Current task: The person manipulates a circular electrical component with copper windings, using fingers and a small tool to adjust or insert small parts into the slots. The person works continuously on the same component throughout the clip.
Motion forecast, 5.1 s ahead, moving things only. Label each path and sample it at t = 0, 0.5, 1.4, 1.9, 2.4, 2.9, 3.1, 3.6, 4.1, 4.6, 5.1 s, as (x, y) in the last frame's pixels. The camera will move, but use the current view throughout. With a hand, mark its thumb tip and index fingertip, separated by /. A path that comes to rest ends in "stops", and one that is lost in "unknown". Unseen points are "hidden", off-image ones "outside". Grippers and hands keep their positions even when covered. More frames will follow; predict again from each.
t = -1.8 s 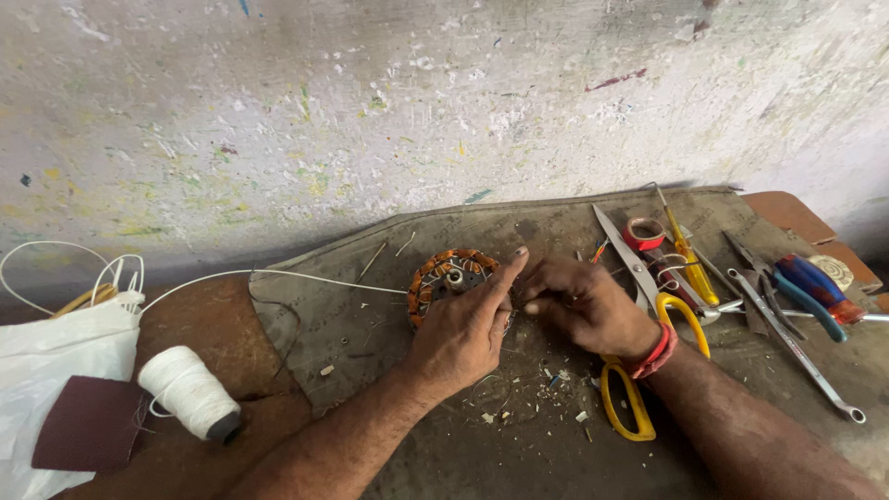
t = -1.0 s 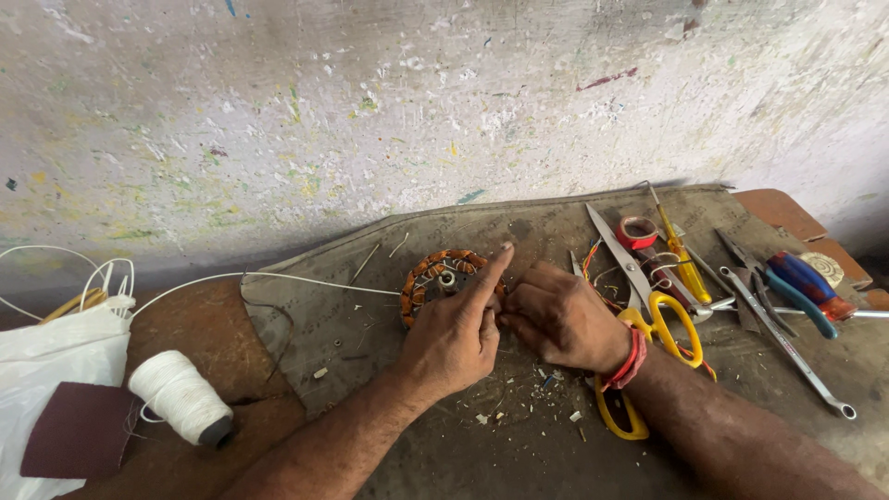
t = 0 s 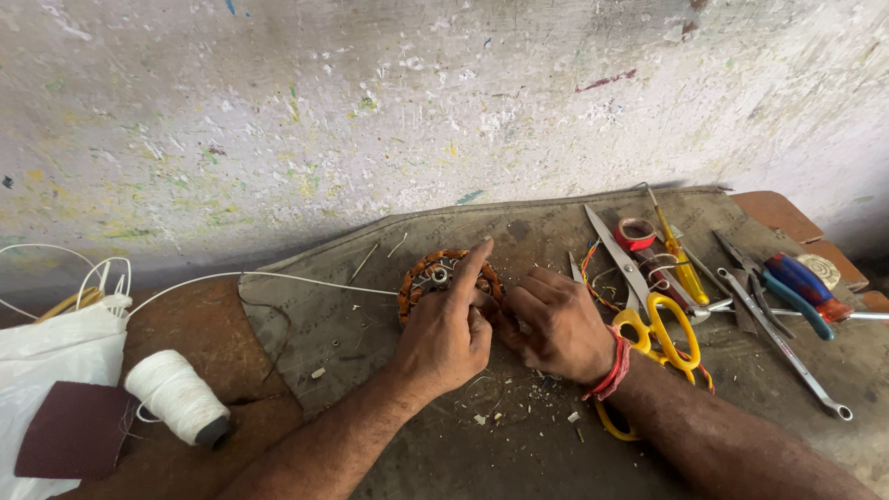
left hand: (479, 316)/(477, 235) (479, 314)/(471, 232) (479, 315)/(471, 234) (475, 316)/(472, 236) (507, 308)/(477, 245) (499, 305)/(479, 248) (497, 308)/(486, 252) (508, 337)/(506, 258) (504, 335)/(516, 260) (507, 338)/(515, 258) (507, 344)/(521, 264)
right hand: (508, 324)/(520, 317) (523, 321)/(514, 311) (505, 314)/(508, 306) (500, 312)/(511, 303) (523, 311)/(514, 290) (513, 321)/(509, 290) (515, 323)/(511, 292) (515, 322)/(513, 288) (515, 319)/(513, 288) (519, 321)/(510, 298) (517, 322)/(497, 304)

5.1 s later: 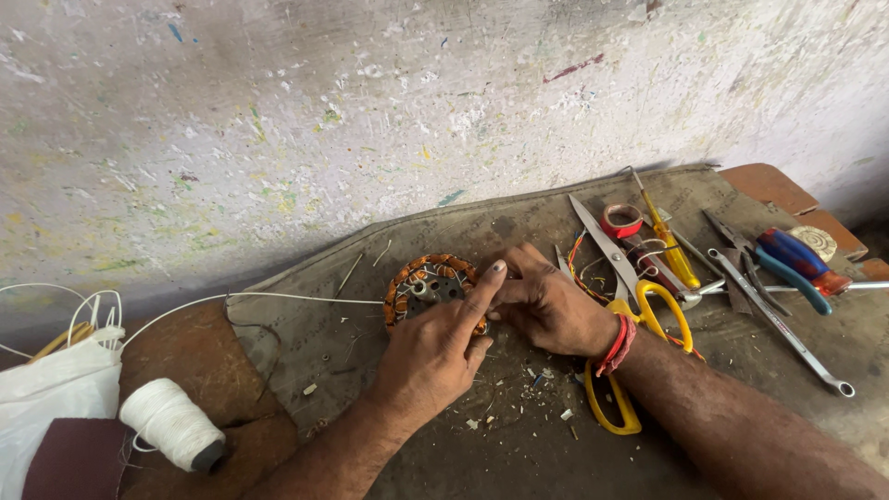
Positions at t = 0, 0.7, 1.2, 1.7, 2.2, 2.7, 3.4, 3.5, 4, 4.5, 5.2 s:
left hand: (492, 346)/(494, 267) (430, 292)/(412, 249) (442, 290)/(436, 255) (434, 286)/(431, 253) (438, 299)/(437, 271) (445, 302)/(437, 257) (478, 326)/(473, 314) (479, 332)/(474, 316) (493, 355)/(491, 331) (486, 352)/(488, 343) (472, 359)/(474, 352)
right hand: (501, 323)/(478, 307) (489, 332)/(476, 322) (486, 330)/(481, 329) (503, 294)/(488, 277) (503, 303)/(499, 285) (516, 326)/(503, 315) (508, 310)/(504, 303) (508, 303)/(507, 296) stops

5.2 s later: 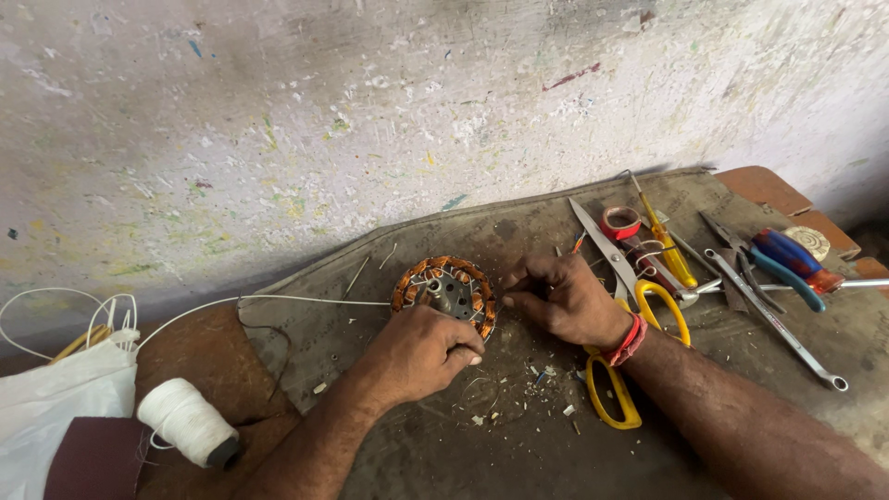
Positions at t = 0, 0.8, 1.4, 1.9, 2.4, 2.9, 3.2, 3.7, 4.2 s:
left hand: (477, 359)/(478, 353) (463, 324)/(455, 316) (472, 316)/(466, 310) (462, 312)/(471, 301) (466, 312)/(469, 304) (478, 310)/(474, 305) (462, 315)/(474, 287) (473, 324)/(480, 290) (468, 329)/(482, 280)
right hand: (511, 301)/(510, 293) (524, 324)/(514, 313) (504, 327)/(504, 319) (501, 361)/(500, 356) (511, 352)/(507, 323) (503, 353)/(501, 346) (521, 319)/(507, 306) (501, 369)/(496, 331) (498, 346)/(487, 339)

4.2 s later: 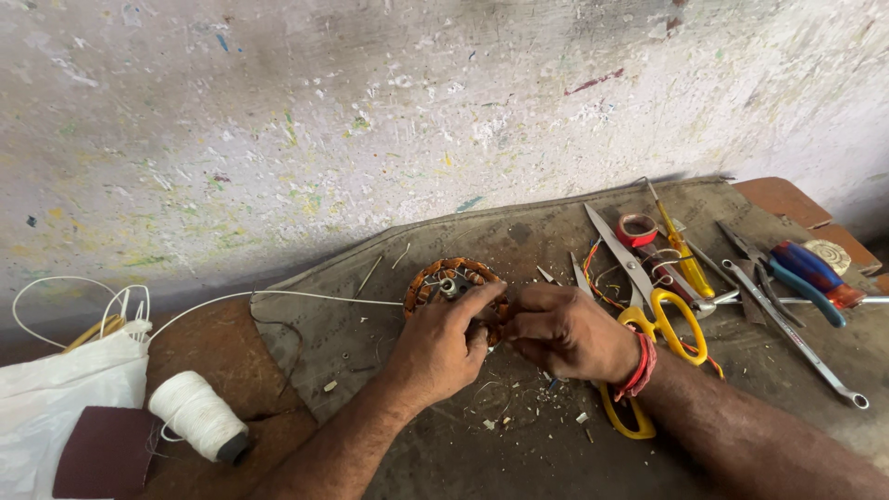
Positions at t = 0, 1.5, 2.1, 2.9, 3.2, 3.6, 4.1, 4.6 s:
left hand: (484, 332)/(499, 283) (484, 332)/(501, 288) (503, 339)/(503, 295) (507, 325)/(499, 286) (508, 326)/(501, 287) (507, 328)/(501, 313) (505, 326)/(494, 322) (504, 328)/(495, 325)
right hand: (514, 350)/(503, 342) (522, 346)/(508, 336) (522, 322)/(516, 315) (525, 318)/(520, 306) (529, 314)/(525, 300) (531, 316)/(528, 306) (523, 312)/(528, 301) (531, 323)/(512, 306)

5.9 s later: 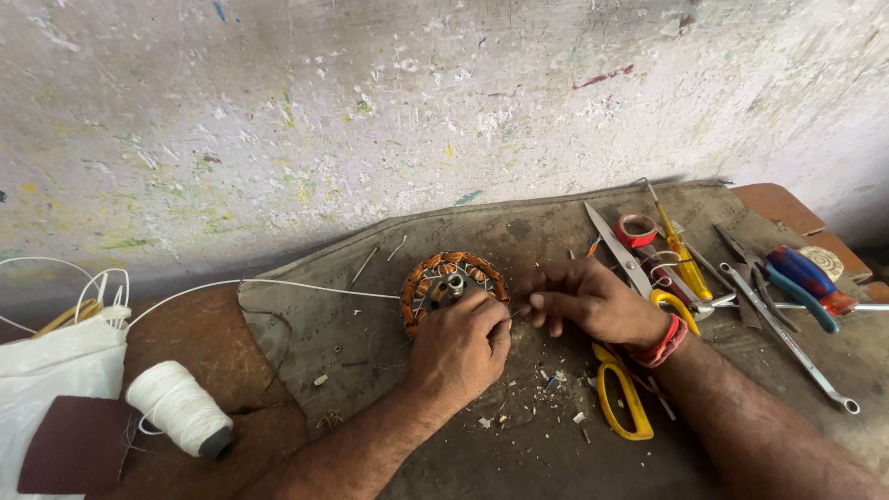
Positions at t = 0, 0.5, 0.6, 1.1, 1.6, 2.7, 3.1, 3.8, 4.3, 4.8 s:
right hand: (535, 303)/(514, 299) (531, 312)/(510, 313) (529, 315)/(510, 314) (519, 317)/(516, 313) (530, 304)/(521, 302) (519, 316)/(524, 316) (514, 313)/(518, 306) (521, 322)/(509, 319) (520, 326)/(517, 316) (512, 327)/(516, 319)

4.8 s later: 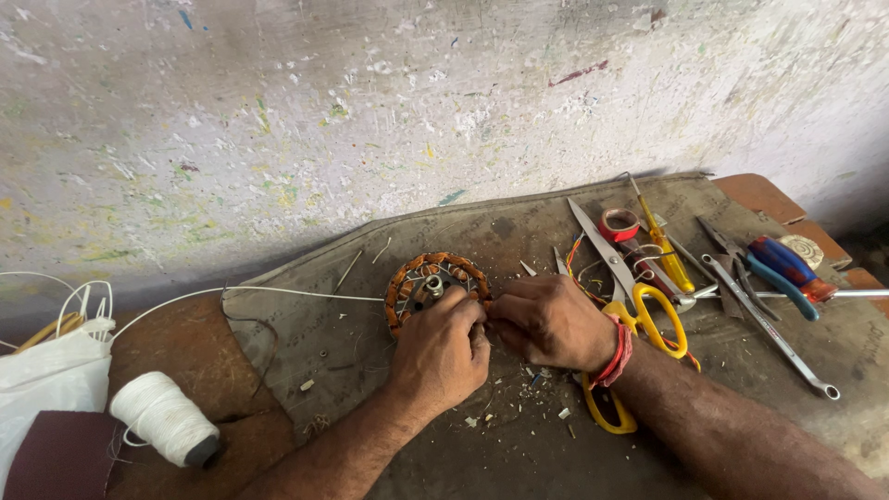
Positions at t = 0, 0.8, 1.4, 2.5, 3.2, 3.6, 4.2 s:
left hand: (482, 335)/(475, 324) (484, 335)/(472, 316) (482, 342)/(466, 331) (478, 342)/(466, 331) (481, 342)/(465, 334) (481, 341)/(466, 333) (464, 307)/(453, 301)
right hand: (492, 327)/(496, 319) (508, 323)/(488, 310) (492, 330)/(479, 325) (511, 311)/(481, 291) (488, 322)/(482, 272) (487, 320)/(477, 271) (514, 279)/(518, 243)

